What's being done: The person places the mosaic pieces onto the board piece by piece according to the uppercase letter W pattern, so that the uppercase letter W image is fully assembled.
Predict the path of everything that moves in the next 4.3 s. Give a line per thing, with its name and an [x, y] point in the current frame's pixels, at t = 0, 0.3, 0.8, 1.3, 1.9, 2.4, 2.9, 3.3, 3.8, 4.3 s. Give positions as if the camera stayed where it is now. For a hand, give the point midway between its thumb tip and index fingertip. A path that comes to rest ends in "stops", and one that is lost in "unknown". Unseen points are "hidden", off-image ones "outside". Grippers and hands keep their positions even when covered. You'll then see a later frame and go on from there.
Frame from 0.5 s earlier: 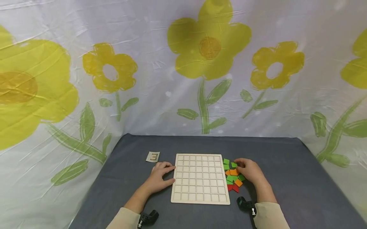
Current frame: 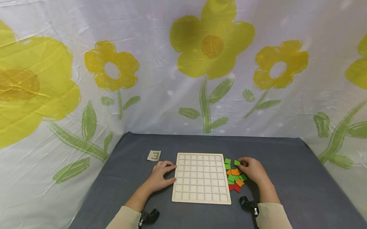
green square tile: [237, 163] [233, 160] [220, 163] [213, 168] stops
right hand: [233, 163] [229, 160] [215, 163] [209, 167] [209, 168] [208, 169] [209, 168] [218, 162] [229, 162] [231, 170]

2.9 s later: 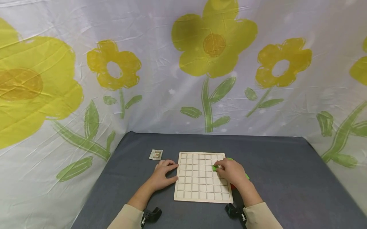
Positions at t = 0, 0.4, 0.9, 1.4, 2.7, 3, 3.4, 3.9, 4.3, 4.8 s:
orange square tile: [237, 171] [237, 171] [237, 171] [237, 171] [235, 170] [235, 166] [234, 163] [227, 166] [221, 172] [217, 177]
right hand: [210, 167] [220, 161] [231, 161] [233, 170] [231, 170] [231, 166] [230, 163] [224, 167] [218, 171] [214, 176]

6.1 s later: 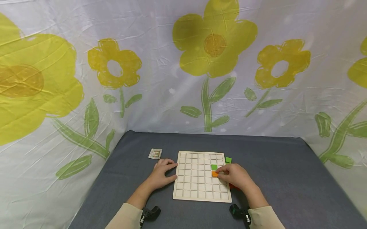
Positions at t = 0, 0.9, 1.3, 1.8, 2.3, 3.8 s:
green square tile: [233, 176] [233, 176] [233, 176] [233, 176] [231, 173] [217, 183]
right hand: [212, 173] [223, 165] [230, 168] [229, 177] [228, 173] [215, 182]

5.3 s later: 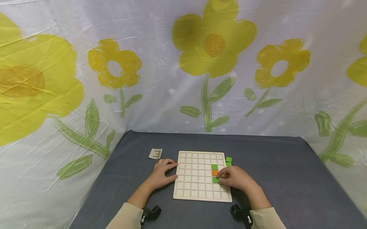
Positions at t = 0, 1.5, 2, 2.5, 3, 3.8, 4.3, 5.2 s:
red quarter-circle tile: hidden [238, 185] [239, 184] [239, 182] [233, 174] [218, 187] stops
right hand: [213, 179] [232, 185] [234, 184] [234, 182] [228, 175] [213, 188] stops

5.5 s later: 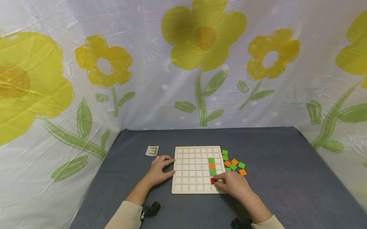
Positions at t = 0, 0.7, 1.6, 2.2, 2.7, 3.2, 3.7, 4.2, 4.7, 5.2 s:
green square tile: [233, 167] [233, 167] [233, 167] [233, 167] [233, 167] [228, 163] [218, 167] [206, 180] stops
right hand: [208, 180] [208, 179] [226, 167] [229, 167] [230, 168] [225, 163] [215, 167] [204, 179] stops

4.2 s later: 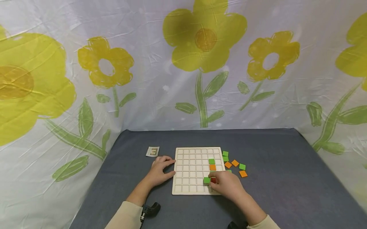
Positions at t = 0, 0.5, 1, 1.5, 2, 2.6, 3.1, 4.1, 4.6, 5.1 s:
orange square tile: [243, 174] [243, 174] [243, 174] [243, 174] [243, 174] [243, 174] [242, 173] [238, 168] [225, 164] [212, 168]
right hand: [204, 179] [205, 182] [203, 182] [203, 182] [210, 174] [230, 166] [238, 172] [233, 167] [220, 164] [207, 169]

